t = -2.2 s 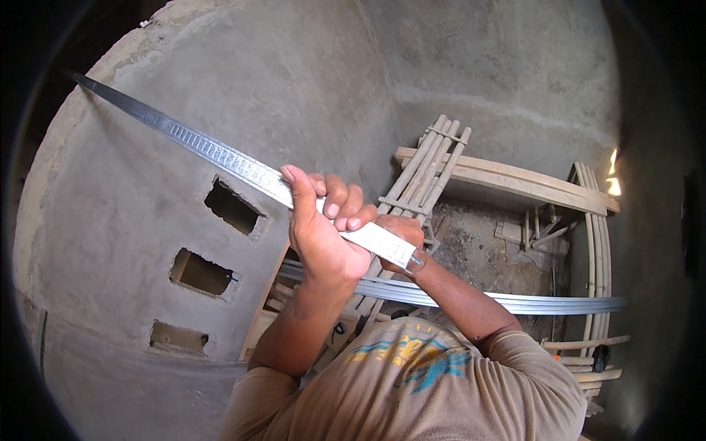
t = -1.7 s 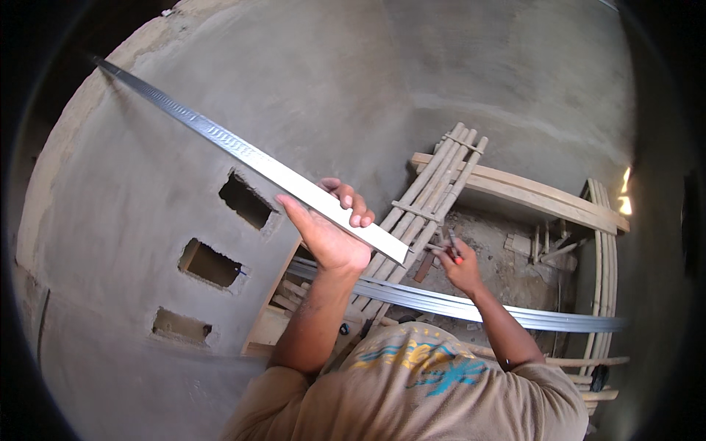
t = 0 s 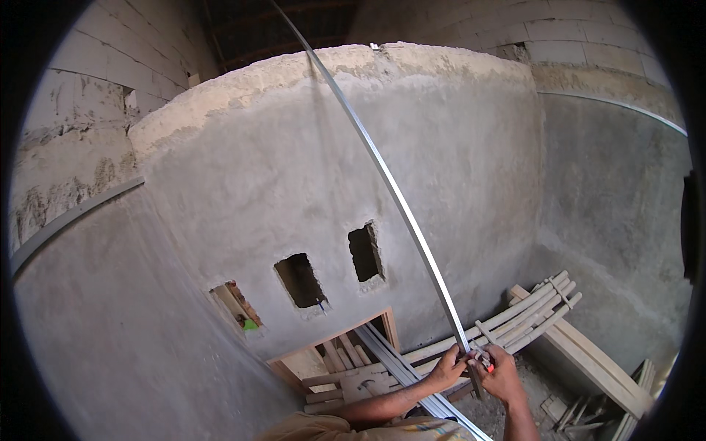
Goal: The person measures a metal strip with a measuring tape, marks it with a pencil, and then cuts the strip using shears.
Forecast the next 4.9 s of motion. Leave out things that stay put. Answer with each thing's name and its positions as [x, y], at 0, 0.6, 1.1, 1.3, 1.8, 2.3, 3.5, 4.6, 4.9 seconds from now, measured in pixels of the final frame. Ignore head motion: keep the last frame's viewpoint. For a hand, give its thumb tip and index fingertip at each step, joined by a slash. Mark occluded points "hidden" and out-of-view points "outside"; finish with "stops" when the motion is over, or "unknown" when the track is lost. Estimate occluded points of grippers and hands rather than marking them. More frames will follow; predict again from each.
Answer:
long silver metal strip: [392, 187] [372, 189] [373, 180] [389, 182] [456, 194] [487, 220] [476, 230] [471, 223] [471, 223]
red-handled metal shears: [483, 359] [424, 284] [397, 277] [399, 265] [452, 223] [474, 256] [465, 251] [464, 238] [463, 234]
left hand: [469, 356]/[470, 350] [437, 373]/[430, 364] [400, 376]/[393, 369] [386, 383]/[379, 374] [360, 402]/[352, 391] [342, 407]/[332, 399] [320, 413]/[307, 411] [313, 411]/[300, 412] [312, 408]/[298, 409]
right hand: [471, 363]/[480, 352] [412, 296]/[419, 285] [382, 291]/[386, 290] [382, 273]/[388, 274] [437, 232]/[445, 222] [459, 261]/[463, 260] [450, 257]/[455, 261] [448, 245]/[452, 247] [447, 241]/[452, 243]

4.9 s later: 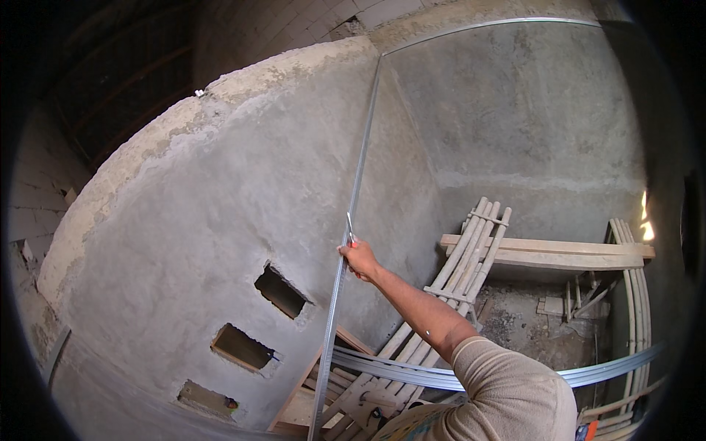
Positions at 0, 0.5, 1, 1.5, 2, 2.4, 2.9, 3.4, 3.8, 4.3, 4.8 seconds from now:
long silver metal strip: [351, 220] [325, 220] [324, 215] [284, 191] [289, 190] [289, 186] [292, 189] [268, 178] [281, 183] [279, 178] [286, 193]
red-handled metal shears: [351, 234] [326, 222] [323, 216] [289, 182] [293, 185] [294, 181] [293, 187] [275, 168] [285, 175] [278, 172] [285, 188]
left hand: outside outside outside outside/[175, 436] outside outside outside outside outside outside/[180, 440] outside
right hand: [338, 249]/[345, 247] [314, 236]/[320, 235] [313, 231]/[319, 233] [273, 196]/[279, 202] [280, 200]/[285, 207] [280, 198]/[285, 207] [282, 202]/[288, 209] [263, 185]/[267, 195] [270, 193]/[274, 199] [262, 190]/[277, 194] [272, 205]/[282, 211]

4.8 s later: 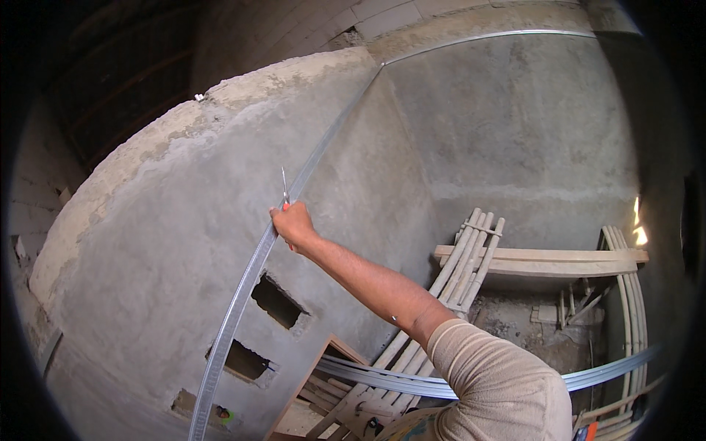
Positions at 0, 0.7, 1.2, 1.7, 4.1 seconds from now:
long silver metal strip: [289, 201] [286, 200] [273, 183] [271, 183] [404, 243]
red-handled metal shears: [286, 196] [284, 196] [271, 176] [269, 175] [393, 221]
left hand: outside outside outside outside [391, 411]/[383, 407]
right hand: [272, 213]/[282, 220] [273, 215]/[282, 223] [259, 193]/[266, 204] [257, 193]/[266, 200] [383, 225]/[387, 222]

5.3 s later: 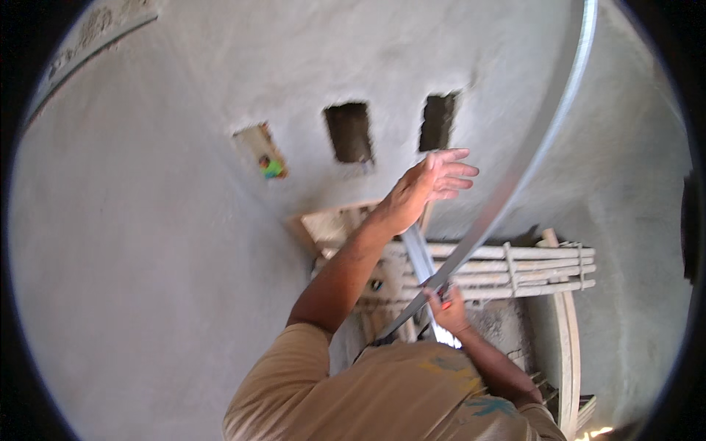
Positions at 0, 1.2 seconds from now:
long silver metal strip: [477, 234] [461, 214]
red-handled metal shears: [445, 295] [617, 227]
left hand: [433, 163]/[459, 157] [434, 284]/[430, 278]
right hand: [427, 292]/[431, 282] [594, 211]/[599, 198]

